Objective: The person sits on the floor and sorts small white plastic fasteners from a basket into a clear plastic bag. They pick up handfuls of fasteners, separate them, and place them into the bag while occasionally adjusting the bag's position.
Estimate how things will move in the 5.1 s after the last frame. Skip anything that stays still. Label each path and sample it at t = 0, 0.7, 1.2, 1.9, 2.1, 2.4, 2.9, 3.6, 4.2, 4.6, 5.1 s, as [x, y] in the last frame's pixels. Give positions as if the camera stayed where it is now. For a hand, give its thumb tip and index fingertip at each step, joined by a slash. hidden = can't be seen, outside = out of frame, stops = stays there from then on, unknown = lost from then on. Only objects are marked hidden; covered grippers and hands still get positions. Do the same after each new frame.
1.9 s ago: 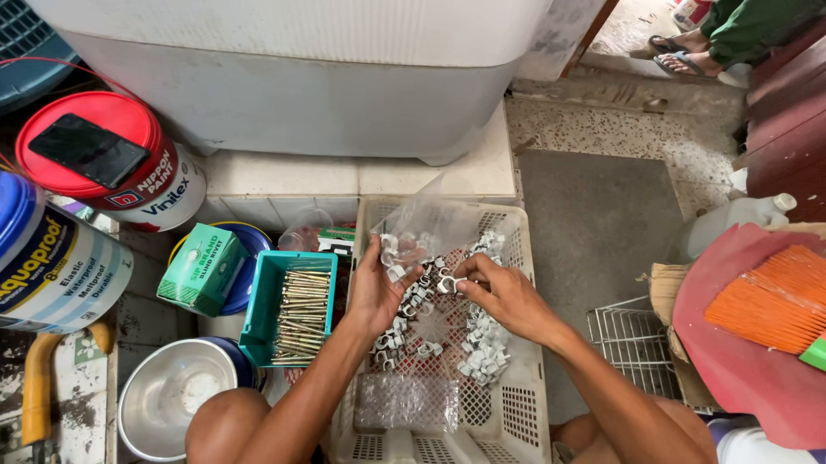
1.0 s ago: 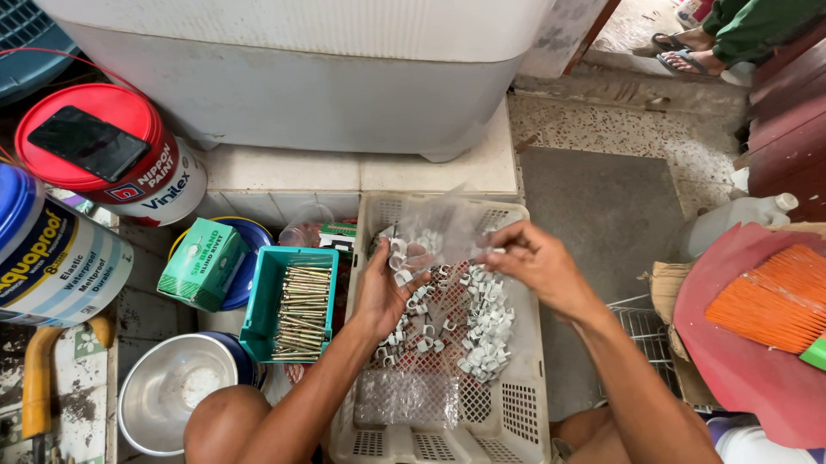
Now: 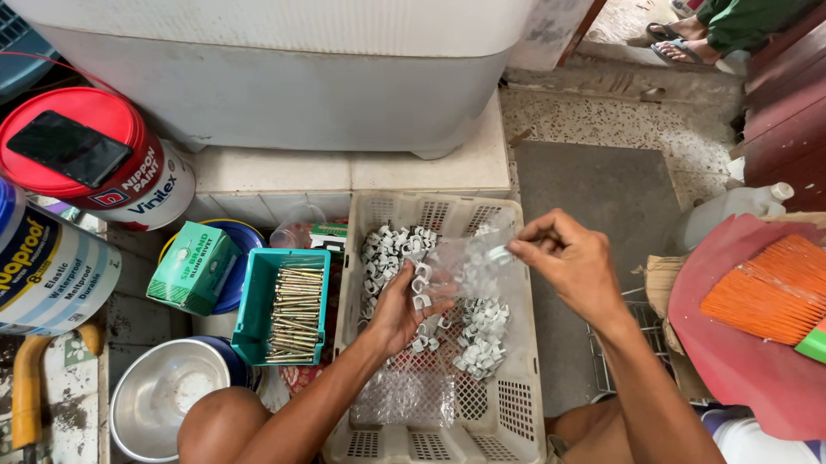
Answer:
clear plastic bag: [457, 271] [422, 233] [407, 230] [430, 241] [443, 247] [455, 259] [459, 269] [472, 246] [427, 229] [435, 229] [440, 232]
white plastic cable clip: hidden hidden hidden [501, 240] [520, 242] [511, 242] [474, 242] hidden hidden hidden hidden
left hand: [408, 261]/[431, 265] [373, 230]/[400, 231] [366, 229]/[392, 232] [380, 236]/[403, 245] [391, 243]/[410, 252] [401, 249]/[416, 259] [405, 255]/[429, 260] [412, 252]/[430, 247] [378, 229]/[403, 239] [387, 232]/[403, 241] [387, 230]/[410, 242]
right hand: [510, 250]/[519, 238] [457, 279]/[452, 267] [453, 326]/[446, 321] [514, 225]/[511, 225] [534, 228]/[536, 228] [523, 239]/[527, 228] [514, 246]/[498, 237] [525, 244]/[527, 236] [458, 255]/[456, 243] [428, 305]/[427, 290] [425, 289]/[437, 277]

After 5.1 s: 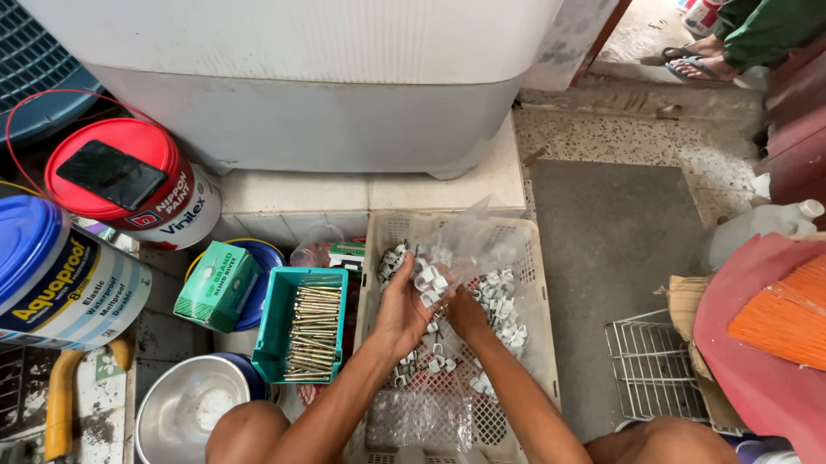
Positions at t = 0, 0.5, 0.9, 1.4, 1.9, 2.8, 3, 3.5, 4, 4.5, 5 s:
clear plastic bag: [460, 254] [455, 249] [452, 249] [455, 250] [468, 269] [476, 281] [463, 261] [426, 233] [436, 246] [442, 247] [465, 267]
white plastic cable clip: hidden hidden [457, 294] [489, 275] [553, 237] hidden hidden hidden hidden hidden hidden
left hand: [408, 252]/[430, 263] [402, 249]/[426, 260] [400, 249]/[425, 256] [402, 249]/[426, 255] [412, 265]/[439, 270] [425, 274]/[447, 269] [410, 262]/[427, 254] [377, 242]/[406, 243] [398, 249]/[406, 238] [392, 246]/[417, 244] [406, 257]/[437, 257]
right hand: [443, 309]/[455, 297] [442, 293]/[452, 294] [457, 303]/[451, 293] [479, 281]/[479, 282] [559, 233]/[567, 212] [511, 266]/[510, 267] [530, 240]/[514, 243] [454, 295]/[441, 269] [456, 309]/[455, 299] [462, 279]/[465, 272] [560, 257]/[553, 232]

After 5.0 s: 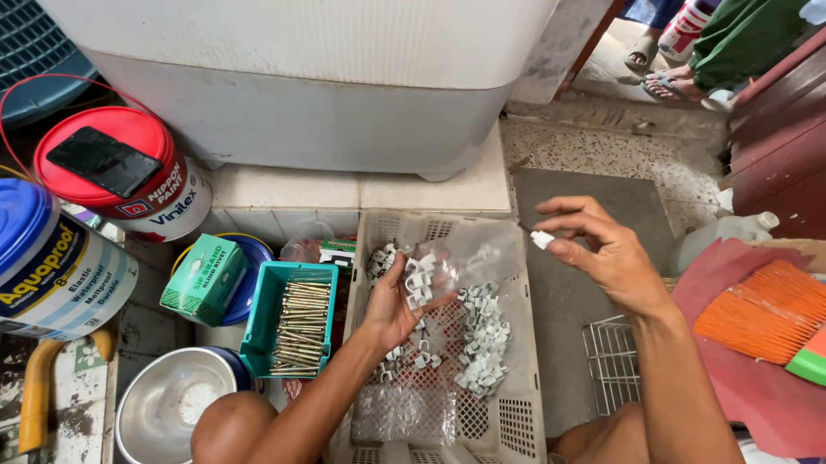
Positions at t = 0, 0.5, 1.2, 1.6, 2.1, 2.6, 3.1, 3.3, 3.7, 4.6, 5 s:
clear plastic bag: [454, 262] [476, 291] [473, 290] [465, 298] [435, 252] [447, 262] [451, 252] [444, 244] [463, 250] [466, 271] [473, 281]
white plastic cable clip: [541, 238] [512, 275] [489, 274] hidden hidden hidden hidden hidden hidden hidden hidden
white plastic cable clip: hidden hidden hidden hidden hidden hidden hidden [465, 265] [513, 225] [550, 244] [532, 256]
left hand: [398, 250]/[428, 251] [424, 276]/[453, 282] [426, 280]/[453, 282] [427, 285]/[445, 286] [394, 253]/[416, 257] [398, 254]/[415, 253] [408, 264]/[417, 258] [403, 257]/[417, 252] [414, 260]/[424, 255] [411, 259]/[439, 254] [418, 266]/[444, 261]
right hand: [545, 248]/[539, 225] [516, 281]/[507, 269] [495, 281]/[491, 270] [499, 281]/[494, 277] [470, 269]/[465, 253] [447, 308]/[437, 282] [437, 307]/[434, 306] [461, 279]/[460, 272] [525, 228]/[535, 207] [558, 239]/[561, 240] [544, 260]/[539, 252]

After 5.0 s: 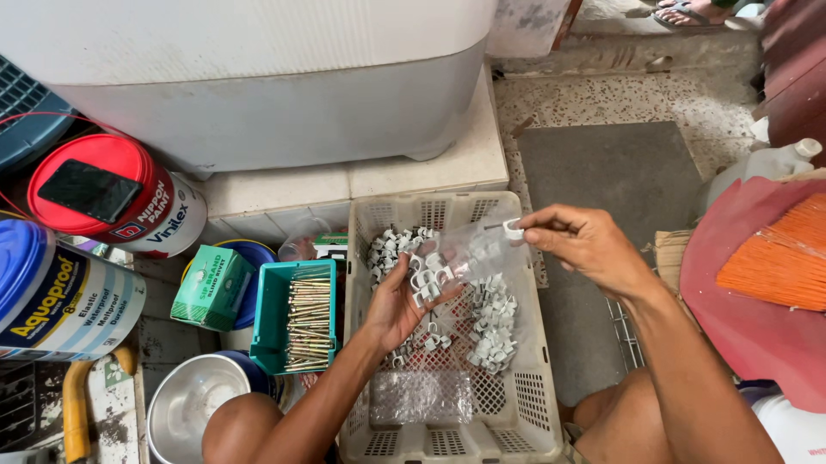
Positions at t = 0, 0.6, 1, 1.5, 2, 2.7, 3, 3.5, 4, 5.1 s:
clear plastic bag: [462, 262] [474, 273] [473, 289] [468, 291] [462, 273] [473, 265] [475, 264] [475, 266] [473, 270] [456, 268]
white plastic cable clip: [512, 231] [487, 271] hidden hidden hidden hidden hidden hidden hidden hidden
left hand: [402, 253]/[431, 244] [415, 261]/[439, 256] [431, 274]/[443, 278] [427, 272]/[428, 261] [420, 257]/[445, 254] [441, 287]/[446, 259] [441, 285]/[451, 254] [438, 280]/[447, 254] [437, 270]/[449, 260] [433, 275]/[430, 259]
right hand: [525, 233]/[521, 224] [505, 273]/[492, 267] [492, 299]/[461, 285] [494, 306]/[454, 282] [504, 295]/[470, 242] [508, 289]/[480, 234] [510, 288]/[480, 232] [511, 290]/[480, 234] [501, 298]/[471, 236] [481, 285]/[458, 247]

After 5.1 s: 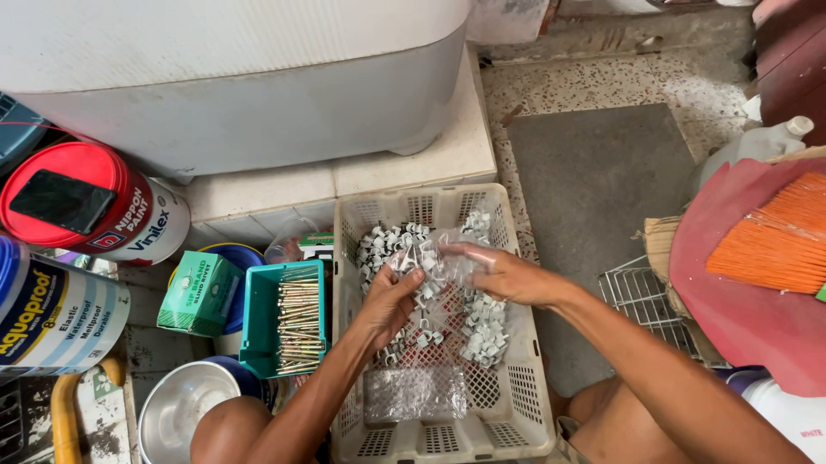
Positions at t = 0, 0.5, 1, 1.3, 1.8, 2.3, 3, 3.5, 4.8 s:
clear plastic bag: [440, 264] [440, 264] [434, 273] [428, 265] [421, 230] [375, 226] [398, 235] [419, 239] [427, 266]
left hand: [417, 272]/[414, 255] [409, 266]/[414, 252] [394, 255]/[418, 261] [378, 250]/[407, 256] [358, 242]/[383, 235] [339, 239]/[363, 234] [356, 246]/[378, 234] [365, 246]/[395, 237] [384, 254]/[406, 251]
right hand: [465, 281]/[441, 243] [464, 286]/[432, 252] [472, 284]/[431, 270] [461, 259]/[437, 241] [482, 201]/[484, 197] [436, 279]/[442, 280] [424, 301]/[421, 284] [486, 204]/[491, 181] [440, 289]/[443, 283]

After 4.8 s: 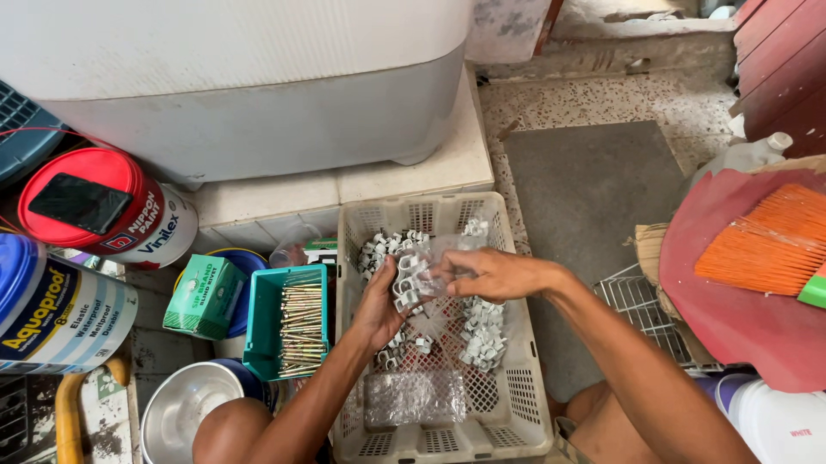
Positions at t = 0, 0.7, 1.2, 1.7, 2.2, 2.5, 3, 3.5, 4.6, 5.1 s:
clear plastic bag: [431, 268] [410, 242] [412, 241] [410, 241] [424, 244] [425, 244] [434, 269] [429, 280] [445, 279] [437, 284]
white plastic cable clip: hidden hidden hidden [444, 305] [501, 195] [496, 207] [451, 247] hidden hidden hidden
left hand: [389, 257]/[410, 255] [359, 237]/[389, 233] [356, 242]/[390, 236] [354, 241]/[386, 234] [363, 244]/[394, 238] [367, 250]/[397, 245] [387, 260]/[420, 261] [400, 264]/[413, 264] [413, 273]/[436, 261] [403, 260]/[439, 260]
right hand: [444, 288]/[446, 284] [424, 309]/[432, 309] [435, 336]/[426, 324] [453, 306]/[445, 301] [510, 195]/[508, 181] [505, 212]/[506, 198] [457, 263]/[460, 253] [459, 268]/[440, 278] [446, 265]/[440, 261] [430, 266]/[427, 259]

